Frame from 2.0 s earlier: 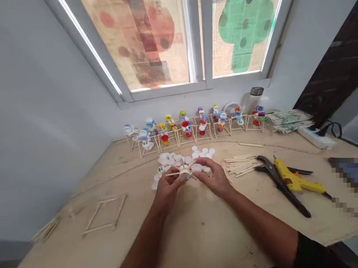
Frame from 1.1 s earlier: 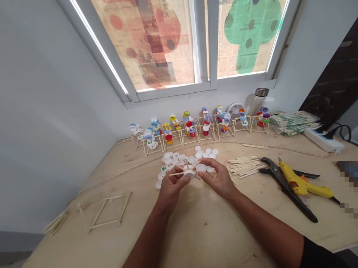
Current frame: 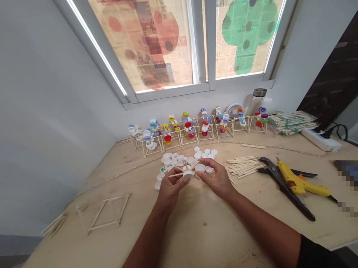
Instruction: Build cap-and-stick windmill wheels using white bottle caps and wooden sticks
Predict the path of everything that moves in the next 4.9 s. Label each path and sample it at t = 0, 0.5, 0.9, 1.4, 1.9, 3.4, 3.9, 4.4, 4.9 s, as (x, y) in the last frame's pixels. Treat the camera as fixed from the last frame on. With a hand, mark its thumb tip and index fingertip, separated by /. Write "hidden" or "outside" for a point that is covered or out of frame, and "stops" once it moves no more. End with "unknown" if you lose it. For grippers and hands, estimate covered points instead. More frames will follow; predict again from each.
white cap hub with wooden stick spokes: (188, 173) (188, 172) (191, 176) (193, 178) (192, 176) (195, 177) (193, 176) (192, 177) (189, 177)
white bottle cap: (200, 168) (200, 168) (202, 169) (204, 172) (203, 171) (206, 185) (202, 185) (201, 187) (198, 185)
left hand: (189, 179)/(186, 173) (191, 179)/(185, 171) (194, 182)/(192, 173) (195, 185)/(193, 177) (194, 183)/(192, 173) (191, 180)/(194, 175) (192, 180)/(193, 176) (192, 181)/(192, 178) (186, 178)/(188, 174)
right hand: (198, 172)/(197, 163) (203, 164)/(200, 162) (203, 170)/(201, 173) (204, 172)/(205, 177) (204, 171)/(203, 176) (196, 175)/(199, 177) (195, 177)/(196, 177) (195, 177)/(196, 178) (198, 173)/(197, 175)

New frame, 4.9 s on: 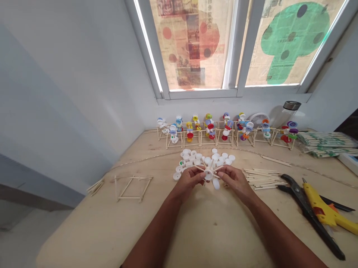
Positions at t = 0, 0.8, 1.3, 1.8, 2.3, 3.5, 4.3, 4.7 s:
white cap hub with wooden stick spokes: (209, 174) (194, 160) (197, 162) (200, 165) (208, 171) (202, 167) stops
yellow hot glue gun: (322, 208) (322, 208) (322, 208) (322, 208) (322, 208) (322, 208) (319, 203) (339, 204)
white bottle cap: (216, 184) hidden hidden hidden (216, 179) (212, 174) (213, 175) hidden
white bottle cap: hidden hidden (213, 180) (214, 192) stops
left hand: (207, 174)/(207, 171) (192, 161)/(194, 162) (195, 163)/(197, 164) (198, 166)/(198, 163) (206, 172)/(205, 167) (203, 168)/(201, 166) (204, 169)/(202, 167) (202, 169)/(199, 167)
right hand: (218, 172)/(215, 174) (219, 176)/(216, 176) (213, 182)/(212, 176) (216, 180)/(215, 182) (217, 174)/(215, 170) (230, 163)/(227, 160) (336, 223)/(323, 203) (333, 200)/(330, 198)

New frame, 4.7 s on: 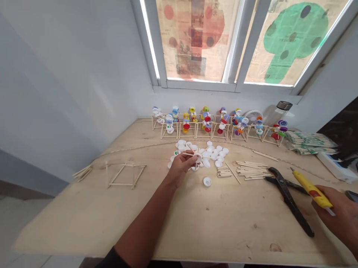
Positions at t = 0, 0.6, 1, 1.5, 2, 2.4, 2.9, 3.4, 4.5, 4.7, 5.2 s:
white cap hub with wooden stick spokes: (197, 158) (199, 158) (201, 159) (202, 160) (204, 159) (204, 159) (204, 159) (202, 159) (195, 153) stops
yellow hot glue gun: (314, 192) (239, 168) (232, 173) (232, 172) (232, 172) (231, 172) (232, 170) (231, 172) (305, 181) (306, 192) (302, 194)
left hand: (199, 158)/(195, 156) (201, 159)/(195, 155) (202, 162)/(197, 155) (203, 163)/(199, 157) (204, 164)/(201, 157) (204, 164)/(200, 158) (204, 164)/(201, 158) (204, 163)/(199, 157) (196, 155)/(195, 155) stops
right hand: (310, 189)/(308, 187) (230, 167)/(230, 166) (225, 174)/(226, 177) (224, 173)/(228, 180) (224, 173)/(228, 180) (224, 172)/(230, 180) (225, 171)/(233, 180) (225, 172)/(231, 179) (294, 183)/(295, 180) (300, 196)/(303, 191) (307, 204)/(301, 192)

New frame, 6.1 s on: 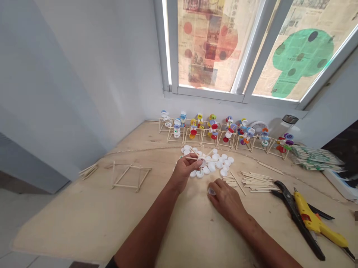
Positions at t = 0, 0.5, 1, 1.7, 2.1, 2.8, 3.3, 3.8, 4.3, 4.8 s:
white cap hub with wooden stick spokes: (202, 162) (207, 166) (210, 169) (214, 173) (214, 172) (220, 184) (223, 175) (221, 175) (216, 173) (215, 171)
white bottle cap: hidden (214, 172) (216, 176) (218, 179) (218, 183) (220, 198) hidden hidden hidden hidden
white bottle cap: (211, 191) (227, 166) (225, 171) (225, 174) (227, 177) (232, 195) (230, 186) (225, 186) (223, 180) (224, 178)
left hand: (203, 162)/(199, 160) (209, 167)/(204, 164) (213, 172)/(210, 167) (216, 177)/(211, 173) (216, 175)/(213, 171) (222, 186)/(220, 175) (223, 182)/(221, 177) (222, 180)/(219, 177) (218, 175)/(213, 173) (218, 172)/(213, 170)
right hand: (213, 194)/(209, 191) (230, 169)/(226, 163) (224, 174)/(225, 167) (222, 178)/(221, 172) (232, 172)/(228, 168) (222, 185)/(221, 184) (225, 178)/(225, 177) (223, 179)/(221, 176) (239, 168)/(236, 163) (321, 223)/(314, 210)

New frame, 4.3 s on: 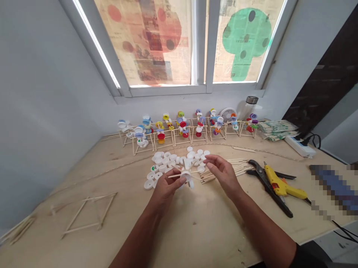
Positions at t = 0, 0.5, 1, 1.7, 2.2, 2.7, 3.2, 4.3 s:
white cap hub with wooden stick spokes: (185, 176) (183, 175) (180, 176) (171, 168) (178, 170) stops
yellow hot glue gun: (278, 183) (276, 181) (282, 181) (221, 168) (216, 176) stops
left hand: (187, 178)/(183, 177) (185, 176)/(182, 173) (182, 177)/(178, 173) (173, 171)/(169, 170) (179, 173)/(174, 166) (182, 175)/(176, 165) (182, 175)/(178, 165) (180, 173)/(174, 165)
right hand: (207, 164)/(205, 158) (287, 186)/(281, 177) (283, 185)/(281, 179) (209, 175)/(210, 171) (207, 182)/(206, 183) (206, 182)/(205, 181) (205, 181)/(204, 179) (207, 180)/(207, 179)

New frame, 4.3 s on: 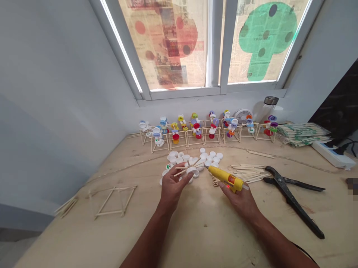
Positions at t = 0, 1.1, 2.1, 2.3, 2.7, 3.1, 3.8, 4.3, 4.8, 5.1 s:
white cap hub with wooden stick spokes: (192, 170) (184, 167) (174, 168) (178, 170) (182, 169) (185, 170) (192, 172) stops
yellow hot glue gun: (227, 178) (317, 174) (299, 193) stops
white bottle cap: hidden hidden hidden hidden (212, 171) (211, 170) (207, 174) (206, 176) stops
left hand: (193, 174)/(187, 165) (186, 171)/(183, 166) (174, 166)/(177, 164) (177, 168)/(179, 165) (182, 170)/(180, 167) (186, 172)/(184, 170) (192, 174)/(190, 173) (195, 176)/(192, 175) stops
right hand: (219, 183)/(219, 182) (301, 181)/(301, 170) (302, 190)/(294, 176) (240, 179)/(239, 173) (211, 174)/(213, 170) (211, 172)/(212, 169) (208, 174)/(205, 171) (207, 177)/(204, 171) stops

